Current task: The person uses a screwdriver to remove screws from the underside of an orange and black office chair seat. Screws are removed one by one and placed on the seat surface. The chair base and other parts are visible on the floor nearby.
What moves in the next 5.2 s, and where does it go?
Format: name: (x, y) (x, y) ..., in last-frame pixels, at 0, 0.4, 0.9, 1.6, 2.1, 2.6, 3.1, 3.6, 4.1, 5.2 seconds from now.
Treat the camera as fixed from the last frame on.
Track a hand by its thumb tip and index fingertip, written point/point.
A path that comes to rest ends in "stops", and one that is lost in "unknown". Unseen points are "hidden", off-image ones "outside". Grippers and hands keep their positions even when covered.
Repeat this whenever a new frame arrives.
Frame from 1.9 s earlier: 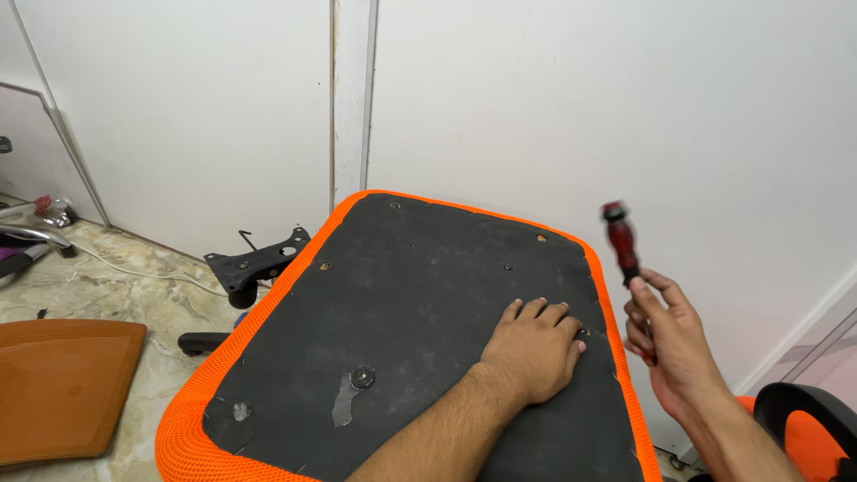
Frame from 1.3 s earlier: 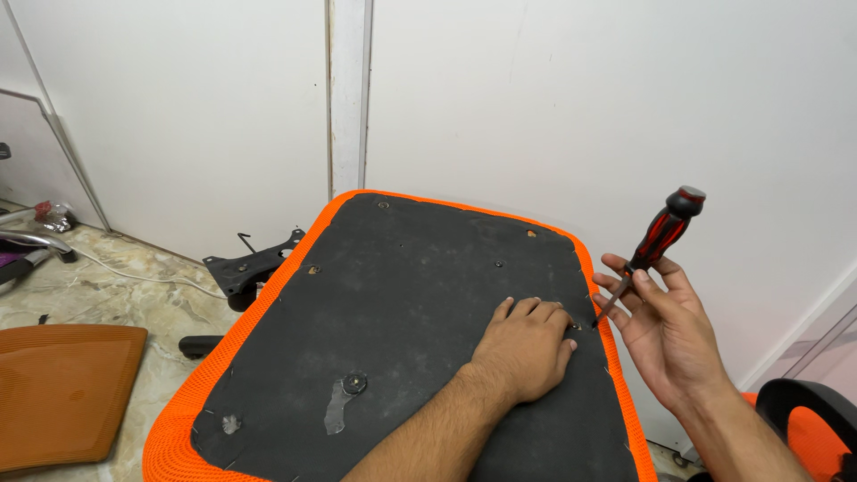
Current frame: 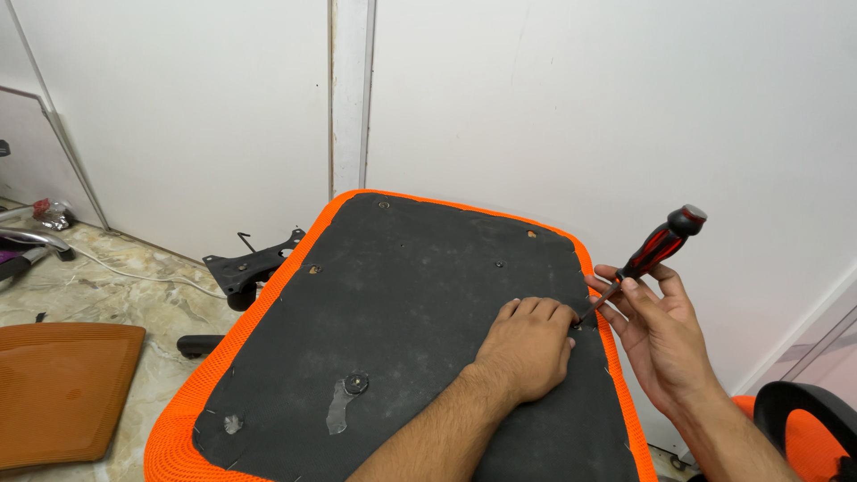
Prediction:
red and black screwdriver: (640, 264) (645, 272) (665, 286) (648, 270) (632, 259) (629, 256) (636, 253) (636, 253) (632, 254) (651, 280)
left hand: (568, 341)/(567, 318) (575, 366)/(568, 375) (582, 364)/(560, 351) (576, 354)/(576, 347) (574, 355)/(575, 350) (570, 359)/(572, 353) (570, 357)/(577, 353) (570, 357)/(575, 353) (565, 359)/(569, 293) (561, 355)/(571, 311)
right hand: (631, 280)/(630, 262) (617, 284)/(626, 271) (620, 273)/(618, 268) (616, 275)/(632, 251) (614, 270)/(629, 251) (618, 264)/(638, 240) (632, 256)/(663, 227) (636, 258)/(676, 225) (633, 265)/(671, 228) (654, 271)/(695, 231)

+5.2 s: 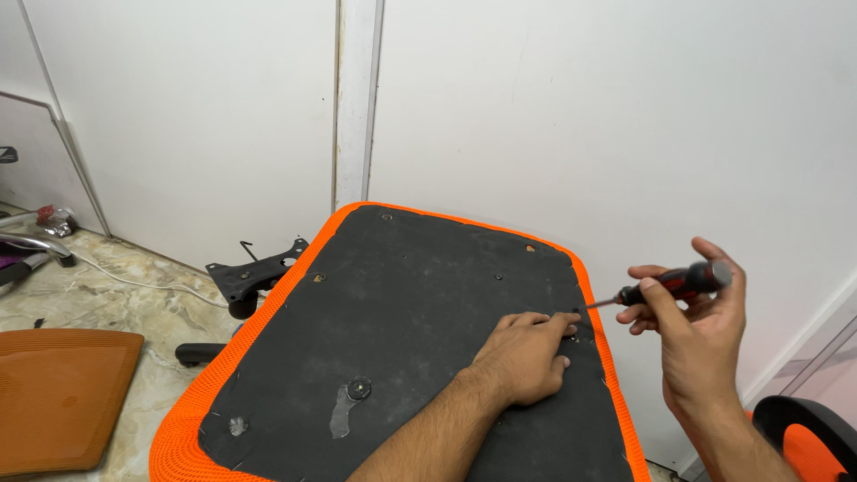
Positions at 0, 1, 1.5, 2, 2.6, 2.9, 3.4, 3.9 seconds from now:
red and black screwdriver: (652, 291) (555, 334) stops
left hand: (563, 362)/(573, 319) (533, 342)/(554, 308) (579, 335)/(554, 315) (579, 335)/(555, 313) (582, 336)/(558, 315) (580, 335)/(558, 315) (581, 329)/(558, 307) (582, 423)/(561, 338)
right hand: (654, 282)/(695, 244) (543, 379)/(557, 317) (575, 338)/(588, 312) (576, 338)/(584, 309) (581, 337)/(587, 309) (577, 334)/(579, 311) stops

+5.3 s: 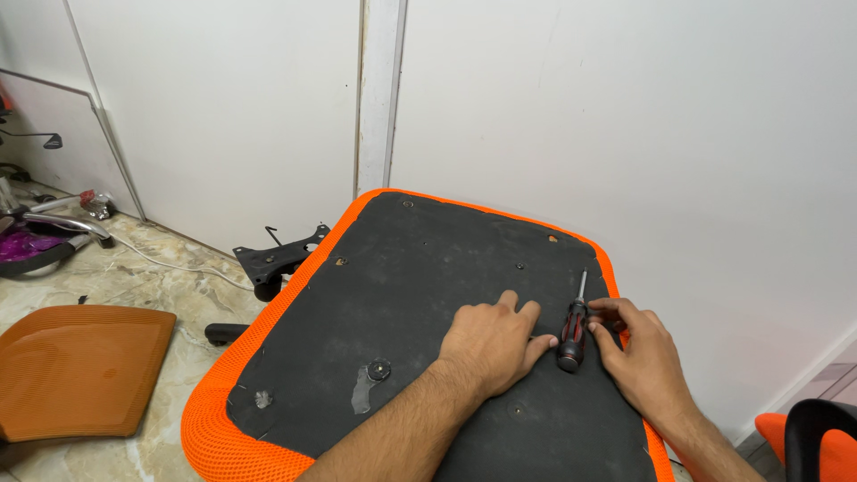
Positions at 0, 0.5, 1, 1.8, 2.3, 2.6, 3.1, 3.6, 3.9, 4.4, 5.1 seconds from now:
left hand: (551, 342)/(518, 327) (555, 345)/(541, 339) (550, 339)/(525, 330) (540, 337)/(515, 328) (535, 333)/(514, 321) (536, 335)/(515, 323) (540, 346)/(528, 336) (533, 340)/(516, 326) (529, 340)/(527, 332) (573, 316)/(579, 315) (620, 410)/(612, 362)

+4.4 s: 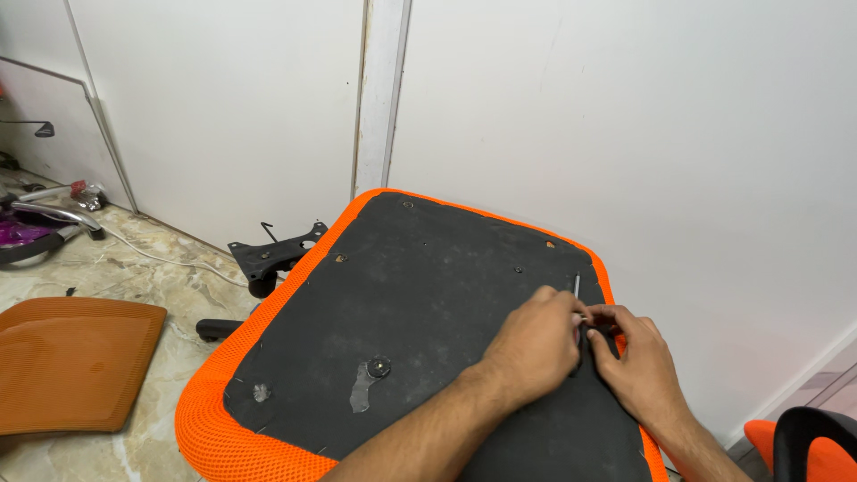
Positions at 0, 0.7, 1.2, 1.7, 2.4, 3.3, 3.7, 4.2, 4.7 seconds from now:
red and black screwdriver: (576, 317) (576, 317) (545, 308) (514, 298) (507, 296) stops
left hand: (574, 322)/(580, 320) (617, 417)/(610, 368) (551, 338)/(530, 310) (515, 301)/(488, 311) (586, 360)/(567, 346) (593, 363)/(593, 324) (601, 368)/(589, 327) (584, 365)/(589, 330) (585, 361)/(603, 313)
right hand: (591, 336)/(595, 312) (593, 349)/(595, 314) (589, 333)/(594, 313) (591, 332)/(594, 311) (590, 331)/(596, 303) (601, 335)/(608, 300) (616, 340)/(615, 303) (622, 337)/(615, 307) (620, 337)/(624, 303)

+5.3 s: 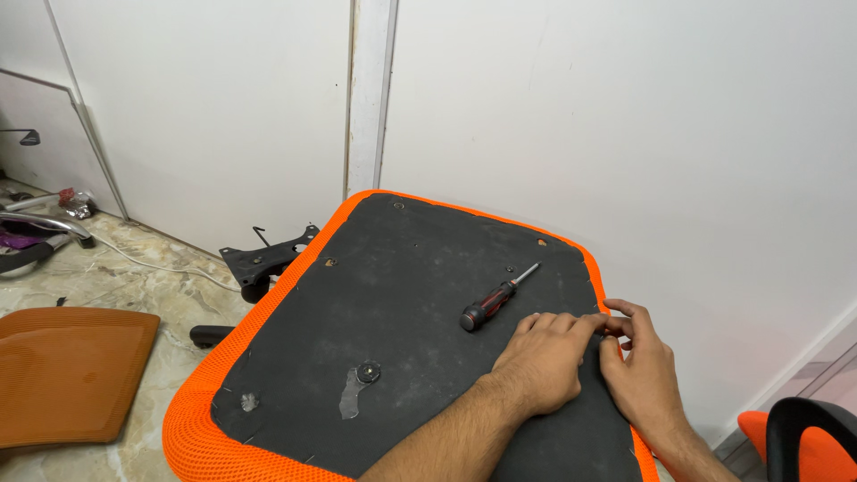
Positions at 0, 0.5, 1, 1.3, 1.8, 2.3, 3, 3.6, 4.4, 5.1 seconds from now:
right hand: (610, 341)/(611, 305) (609, 341)/(611, 307) (607, 340)/(604, 311) (604, 340)/(606, 308) (601, 346)/(602, 312) (592, 345)/(596, 310) (600, 343)/(607, 309) (600, 345)/(610, 310) (607, 340)/(612, 306) (594, 337)/(599, 311)

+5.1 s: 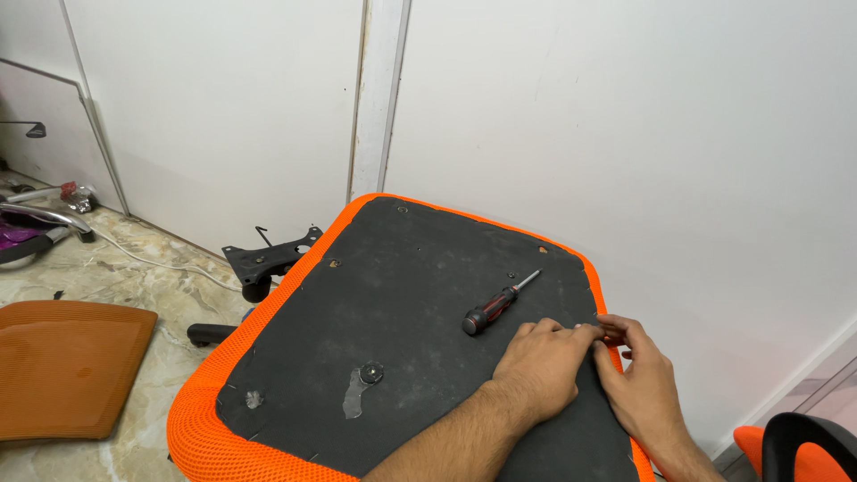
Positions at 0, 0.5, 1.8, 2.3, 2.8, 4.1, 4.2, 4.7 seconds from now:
left hand: (563, 378)/(590, 333) (575, 358)/(566, 341) (583, 365)/(571, 323) (575, 365)/(584, 322) (576, 364)/(585, 324) (553, 371)/(596, 323) stops

